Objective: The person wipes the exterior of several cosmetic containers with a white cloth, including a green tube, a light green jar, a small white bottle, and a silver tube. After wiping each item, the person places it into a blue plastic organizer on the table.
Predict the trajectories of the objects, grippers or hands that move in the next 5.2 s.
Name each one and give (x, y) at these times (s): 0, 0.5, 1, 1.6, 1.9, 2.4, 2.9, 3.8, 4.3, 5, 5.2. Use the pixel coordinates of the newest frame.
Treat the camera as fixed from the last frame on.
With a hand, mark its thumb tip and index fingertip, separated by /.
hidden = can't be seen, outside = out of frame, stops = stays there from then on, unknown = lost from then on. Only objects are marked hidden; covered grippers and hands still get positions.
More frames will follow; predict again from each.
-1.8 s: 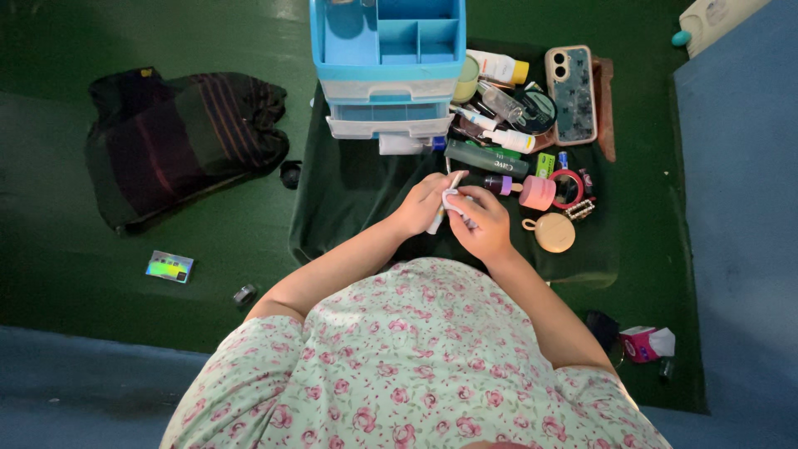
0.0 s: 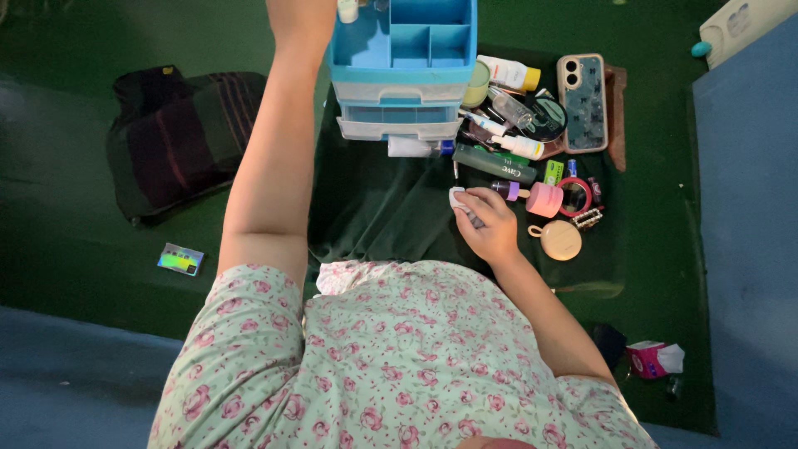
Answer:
white cloth: (459, 198) (456, 199) (457, 199) (442, 215) (442, 216) (451, 218) (462, 217) (455, 211) (454, 207) (454, 204) (462, 202)
dark green tube: (495, 165) (495, 165) (495, 165) (517, 173) (512, 173) (502, 165) (458, 175) (453, 187) (454, 188) (458, 186) (462, 185)
right hand: (459, 210)/(459, 195) (456, 210)/(457, 195) (458, 210)/(457, 196) (448, 227)/(441, 216) (446, 228)/(441, 216) (452, 224)/(448, 211) (457, 218)/(457, 205) (456, 220)/(454, 212) (457, 218)/(455, 208) (460, 222)/(458, 204) (467, 215)/(473, 201)

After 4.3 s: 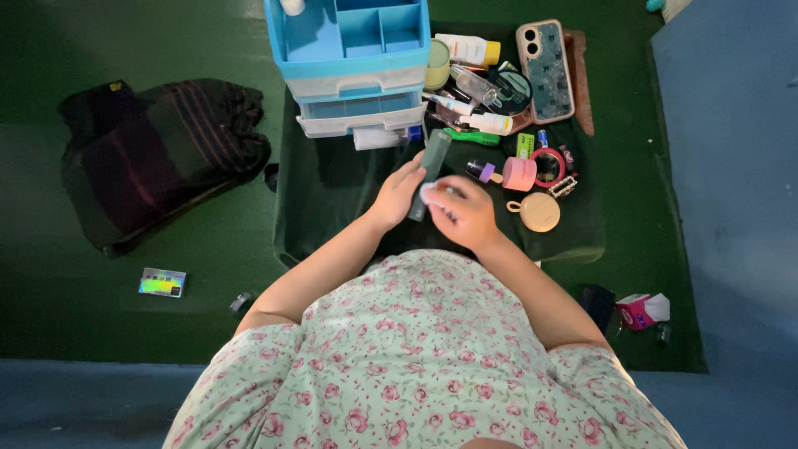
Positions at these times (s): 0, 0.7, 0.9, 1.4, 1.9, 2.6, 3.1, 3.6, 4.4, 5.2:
white cloth: (429, 193) (428, 190) (436, 187) (439, 199) (447, 208) (430, 209) (422, 198) (419, 195) (423, 201) (422, 202)
left hand: (421, 171)/(429, 153) (421, 172)/(431, 155) (424, 174)/(433, 158) (431, 175)/(434, 150) (441, 191)/(439, 159) (420, 167)/(431, 155) (411, 164)/(426, 150) (418, 169)/(432, 157) stops
right hand: (434, 204)/(429, 195) (437, 207)/(432, 189) (443, 199)/(447, 184) (432, 212)/(441, 188) (437, 209)/(442, 184) (426, 216)/(429, 203) (419, 206)/(419, 195) (421, 205)/(420, 198) stops

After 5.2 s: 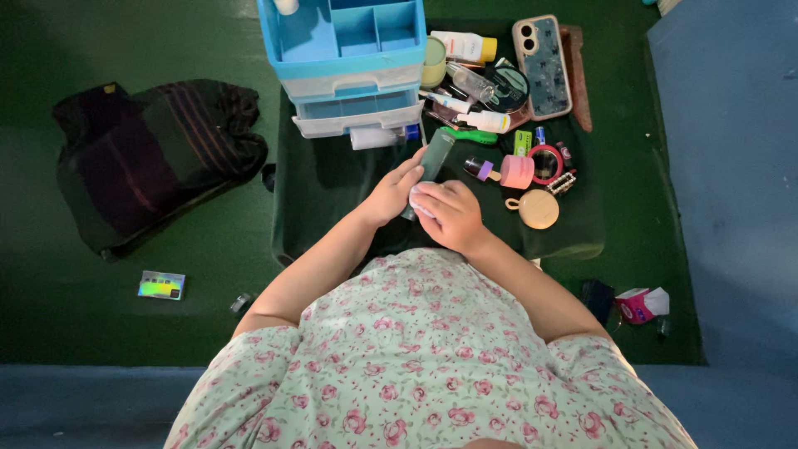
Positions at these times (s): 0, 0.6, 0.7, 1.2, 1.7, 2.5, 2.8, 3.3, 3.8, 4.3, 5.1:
white cloth: (420, 198) (437, 179) (437, 178) (430, 182) (420, 195) (446, 171) (426, 187) (429, 182) (435, 178) (445, 173) (428, 181)
right hand: (416, 206)/(417, 198) (433, 184)/(434, 173) (434, 184)/(434, 174) (427, 194)/(427, 188) (420, 206)/(419, 195) (442, 175)/(445, 163) (424, 194)/(425, 184) (427, 189)/(427, 180) (432, 184)/(431, 172) (439, 176)/(442, 163) (427, 190)/(427, 181)

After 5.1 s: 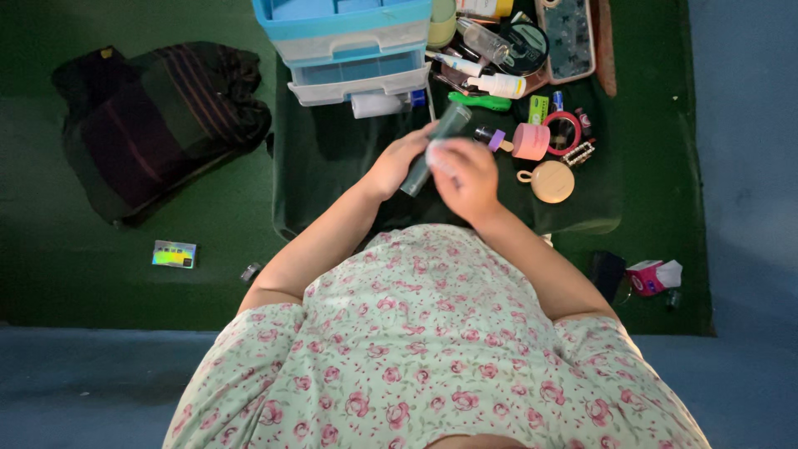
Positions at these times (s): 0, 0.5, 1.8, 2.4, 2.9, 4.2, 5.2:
white cloth: (435, 155) (445, 146) (467, 149) (463, 149) (463, 163) (475, 167) (450, 150)
dark green tube: (430, 150) (431, 152) (447, 146) (445, 142) (429, 141) (427, 157) (432, 161)
left hand: (423, 141)/(442, 127) (425, 147)/(440, 123) (449, 173)/(453, 130) (446, 170)/(447, 125) (440, 157)/(432, 126) (393, 123)/(451, 138) (435, 151)/(447, 123)
right hand: (434, 165)/(435, 155) (444, 154)/(445, 142) (449, 158)/(460, 130) (444, 153)/(456, 134) (460, 149)/(465, 130) (476, 157)/(476, 125) (449, 160)/(447, 146)

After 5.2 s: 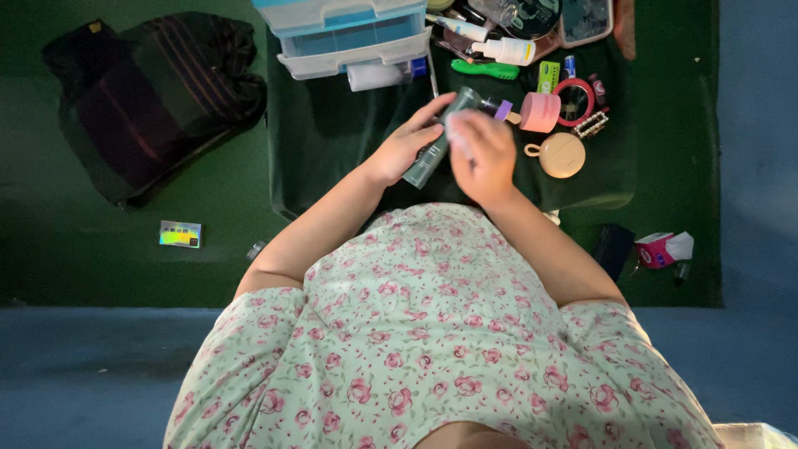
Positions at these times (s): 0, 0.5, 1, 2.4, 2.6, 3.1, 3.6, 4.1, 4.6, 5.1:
white cloth: (456, 128) (441, 144) (447, 139) (442, 126) (445, 126) (438, 158) (449, 150) (434, 147) (440, 132) (447, 147)
dark green tube: (438, 140) (434, 136) (433, 108) (416, 115) (419, 118) (436, 125) (437, 124) (436, 117) (432, 137) (437, 139)
left hand: (441, 129)/(454, 98) (432, 122)/(451, 102) (441, 136)/(431, 90) (427, 118)/(426, 81) (422, 115)/(430, 88) (438, 129)/(449, 102) (433, 115)/(445, 96) (421, 111)/(439, 92) (425, 118)/(443, 101) (432, 120)/(450, 103)
right hand: (456, 139)/(453, 124) (442, 158)/(444, 147) (435, 164)/(473, 118) (441, 167)/(463, 121) (440, 160)/(462, 116) (438, 176)/(446, 150) (448, 167)/(459, 145) (432, 169)/(428, 142) (435, 139)/(441, 117) (440, 150)/(443, 134)

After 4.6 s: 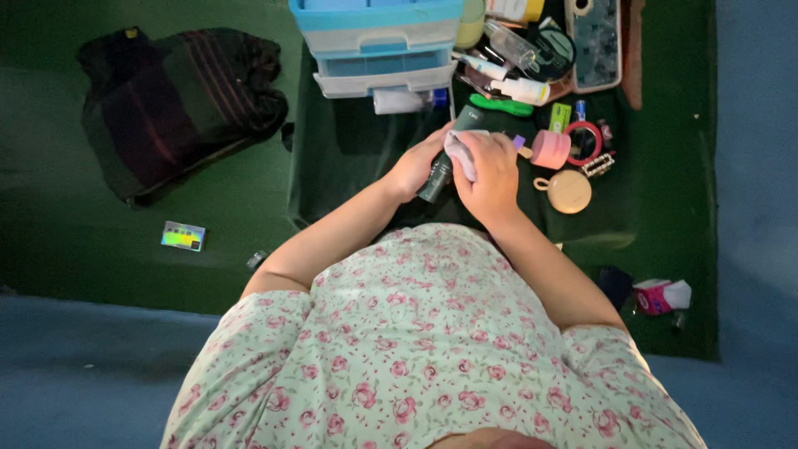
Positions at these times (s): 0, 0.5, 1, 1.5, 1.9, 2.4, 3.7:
white cloth: (460, 151) (466, 165) (466, 162) (445, 178) (446, 192) (449, 200) (397, 188)
dark green tube: (448, 156) (453, 159) (451, 155) (450, 149) (452, 150) (448, 148) (459, 126)
left hand: (443, 138)/(461, 124) (450, 140)/(468, 126) (448, 138)/(465, 122) (441, 133)/(457, 119) (444, 135)/(460, 120) (440, 132)/(456, 119) (445, 165)/(457, 117)
right hand: (454, 158)/(462, 137) (458, 168)/(463, 153) (458, 165)/(466, 148) (441, 186)/(441, 171) (441, 201)/(441, 189) (442, 210)/(452, 189) (393, 204)/(389, 186)

